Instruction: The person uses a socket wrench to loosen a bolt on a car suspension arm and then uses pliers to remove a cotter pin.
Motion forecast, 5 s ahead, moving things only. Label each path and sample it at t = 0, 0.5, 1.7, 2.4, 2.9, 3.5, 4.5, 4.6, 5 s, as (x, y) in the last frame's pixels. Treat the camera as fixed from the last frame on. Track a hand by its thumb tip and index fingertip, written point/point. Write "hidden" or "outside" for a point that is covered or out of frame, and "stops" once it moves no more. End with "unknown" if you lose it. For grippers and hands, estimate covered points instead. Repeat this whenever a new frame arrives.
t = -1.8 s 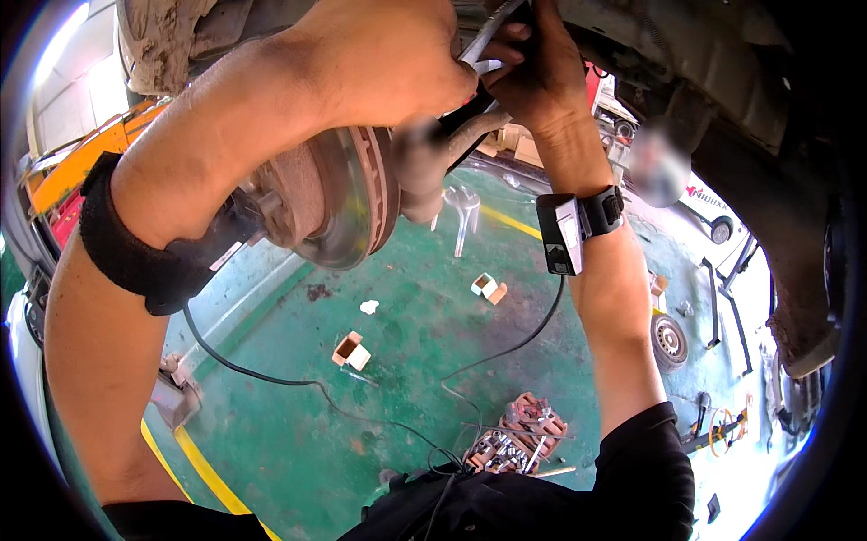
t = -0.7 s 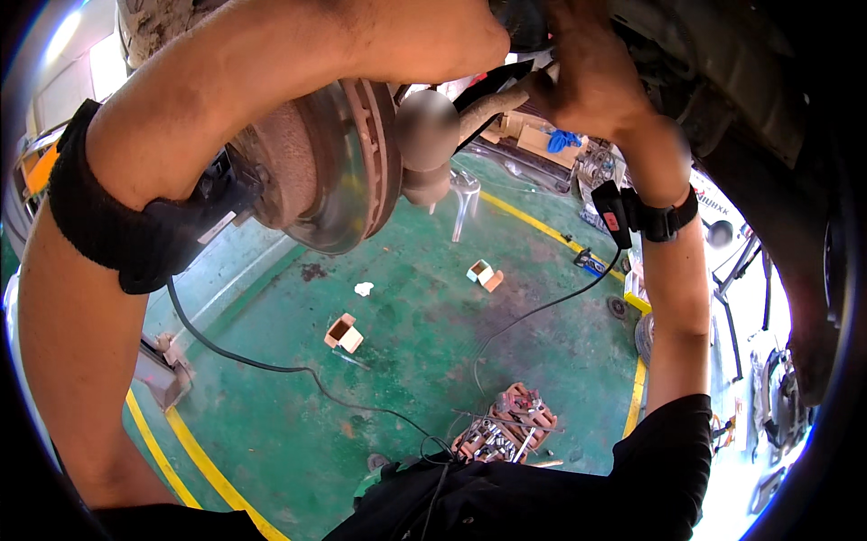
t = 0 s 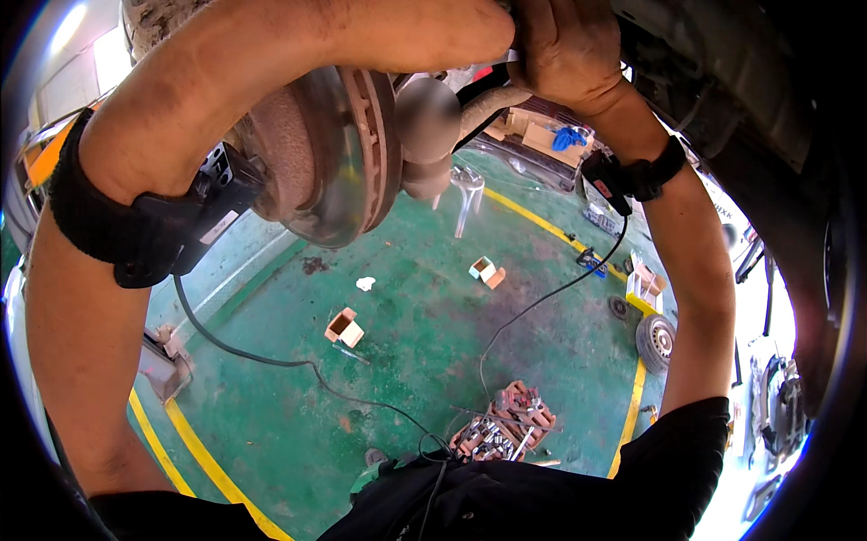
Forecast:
metal slip-joint pliers: hidden hidden hidden (505, 28) (537, 113) (551, 150) (548, 156) (546, 146) (544, 148)
left hand: (427, 51)/(418, 43) (417, 56)/(408, 44) (419, 64)/(415, 55) (464, 26)/(425, 36) outside/(459, 2) outside/(495, 17) outside/(472, 22) outside/(466, 19) outside
right hand: (519, 22)/outside (503, 23)/outside (504, 24)/outside (533, 10)/outside (580, 187)/(559, 169) (636, 212)/(625, 148) (636, 220)/(638, 199) (642, 209)/(647, 183) (632, 217)/(644, 193)

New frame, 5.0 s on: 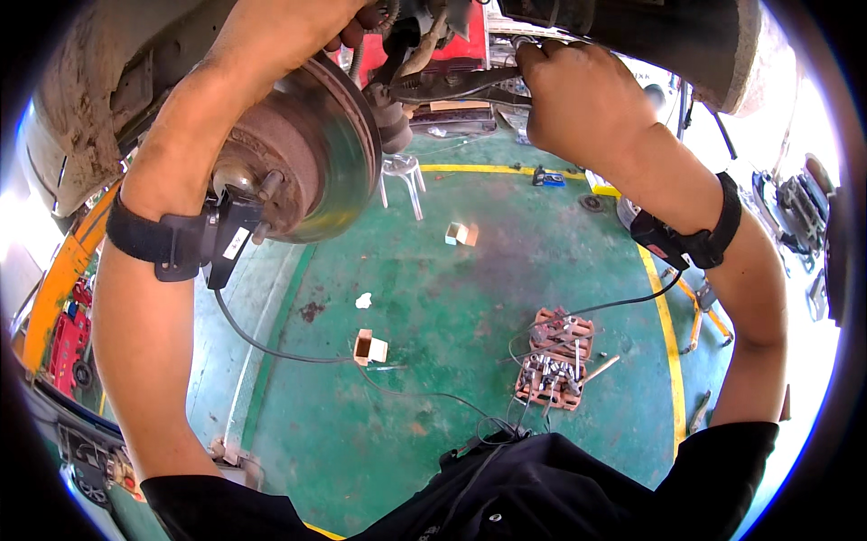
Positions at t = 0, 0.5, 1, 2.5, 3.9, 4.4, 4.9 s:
metal slip-joint pliers: (458, 85) (459, 100) (444, 85) (458, 68) (556, 307) (636, 478) (623, 449)
left hand: outside/(345, 16) outside/(355, 19) outside/(353, 19) (387, 10)/(344, 48) unknown
right hand: (543, 98)/(543, 79) (542, 113)/(537, 88) (535, 97)/(539, 84) (540, 68)/(523, 52) (567, 325)/(568, 330) (644, 467)/(644, 471) (621, 450)/(619, 455)

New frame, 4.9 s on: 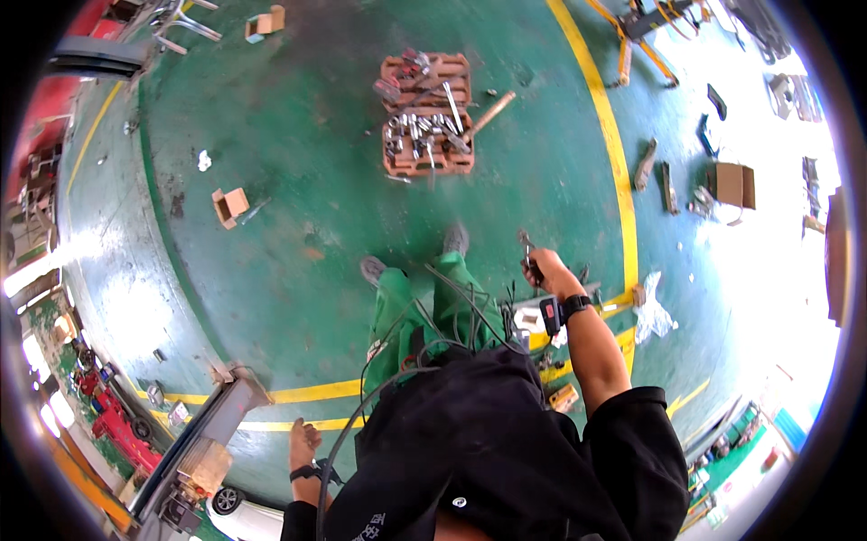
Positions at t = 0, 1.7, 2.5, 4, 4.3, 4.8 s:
metal slip-joint pliers: (530, 256) (653, 159) (671, 119) outside outside outside
left hand: (297, 419)/(309, 426) (352, 203)/(352, 215) (411, 126)/(413, 134) outside outside outside
right hand: (528, 255)/(526, 265) (647, 165)/(651, 170) (665, 121)/(670, 126) outside outside outside

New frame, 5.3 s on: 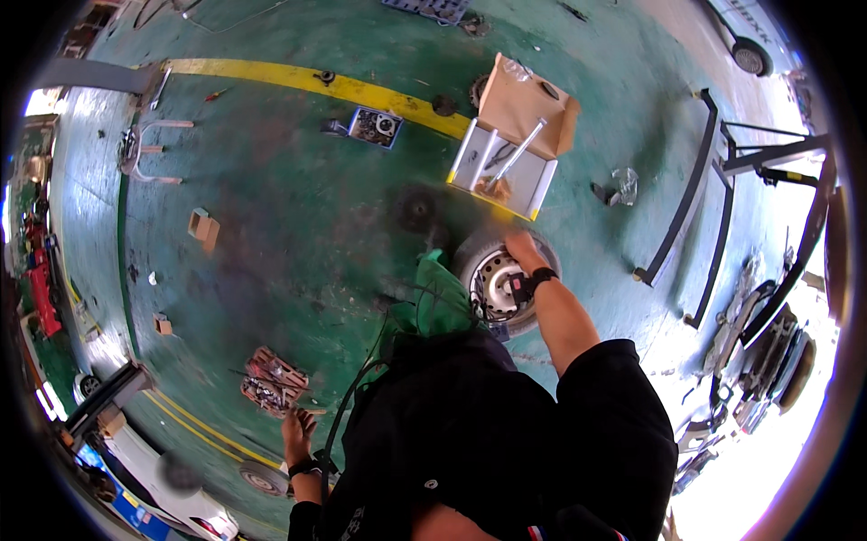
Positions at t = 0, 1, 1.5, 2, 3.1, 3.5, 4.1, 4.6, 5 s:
metal slip-joint pliers: (473, 240) (405, 226) (349, 225) (338, 185) (196, 279) (196, 339) (198, 399) (211, 421) (222, 438)
left hand: (291, 409)/(300, 412) (398, 440)/(401, 440) (392, 441)/(395, 438) (370, 434)/(373, 428) (407, 442)/(408, 431) (416, 425)/(427, 424) (391, 477)/(391, 475) (372, 486)/(379, 482) (340, 507)/(343, 505)
right hand: (507, 234)/(506, 244) (395, 220)/(398, 225) (335, 216)/(337, 221) (329, 176)/(330, 181) (190, 278)/(195, 281) (192, 337)/(199, 339) (195, 398)/(199, 399) (206, 397)/(207, 390) (219, 439)/(225, 436)

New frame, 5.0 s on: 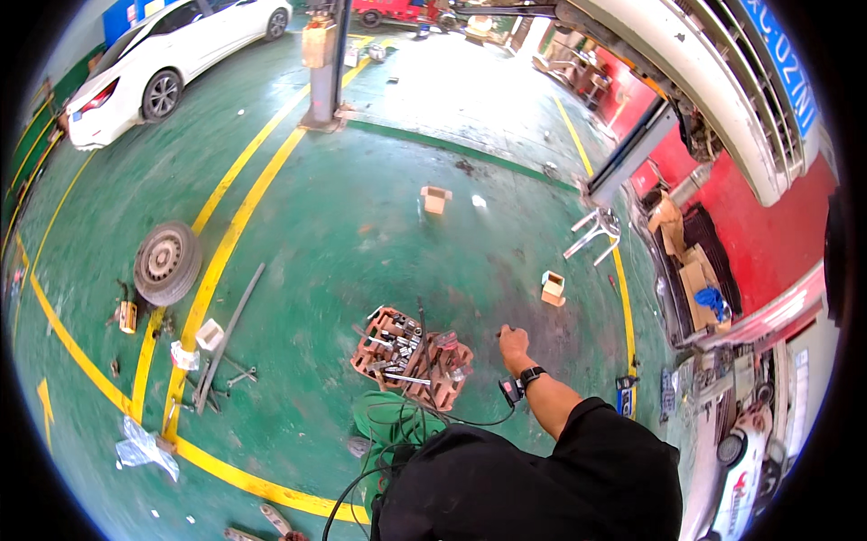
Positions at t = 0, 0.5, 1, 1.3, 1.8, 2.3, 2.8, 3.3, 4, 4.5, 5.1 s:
metal slip-joint pliers: (501, 333) hidden hidden hidden (284, 534) outside outside outside outside (613, 534) (640, 488)
left hand: (291, 501)/(288, 500) (231, 418)/(229, 416) (201, 343)/(200, 344) (190, 293)/(188, 301) (304, 208)/(302, 213) (322, 280)/(321, 273) (424, 331)/(415, 327) (531, 346)/(527, 353) (544, 340)/(541, 348) (594, 366)/(598, 367) (628, 366)/(626, 371)
right hand: (505, 328)/(501, 336) (492, 355)/(489, 365) (456, 290)/(454, 299) (453, 406)/(444, 408) (286, 517)/(279, 514) outside/(318, 539) outside outside outside (616, 535)/(614, 532) (642, 483)/(636, 487)

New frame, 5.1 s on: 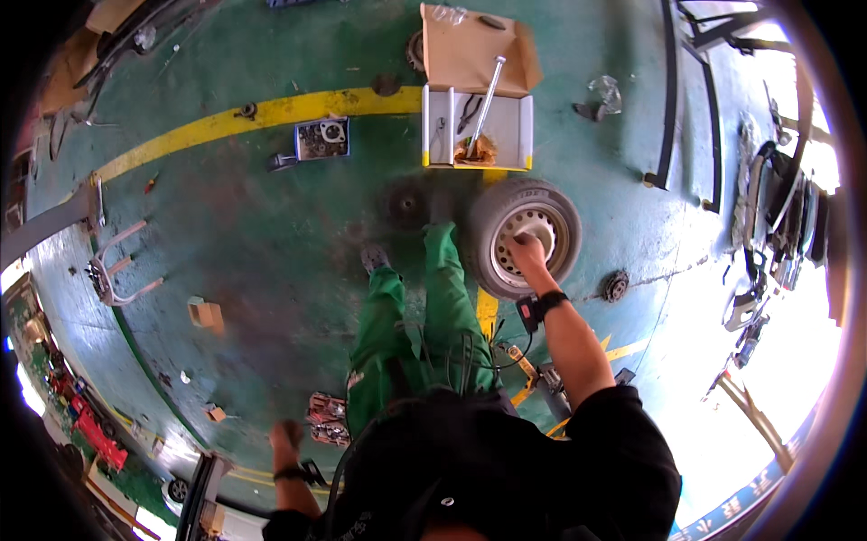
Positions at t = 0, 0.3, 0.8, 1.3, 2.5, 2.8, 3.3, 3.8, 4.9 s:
metal slip-joint pliers: (518, 239) (456, 156) (451, 150) (446, 142) (270, 521) (247, 525) outside hidden hidden
left hand: (280, 420)/(288, 423) (368, 469)/(377, 473) (408, 467)/(416, 467) (359, 421)/(366, 421) (278, 526)/(271, 518) (272, 536)/(266, 527) (303, 537)/(298, 529) (309, 524)/(303, 515) (324, 530)/(319, 524)
right hand: (509, 239)/(511, 243) (446, 163)/(455, 164) (448, 145)/(452, 147) (445, 154)/(444, 142) (293, 529)/(296, 521) (264, 530)/(271, 525) outside unknown

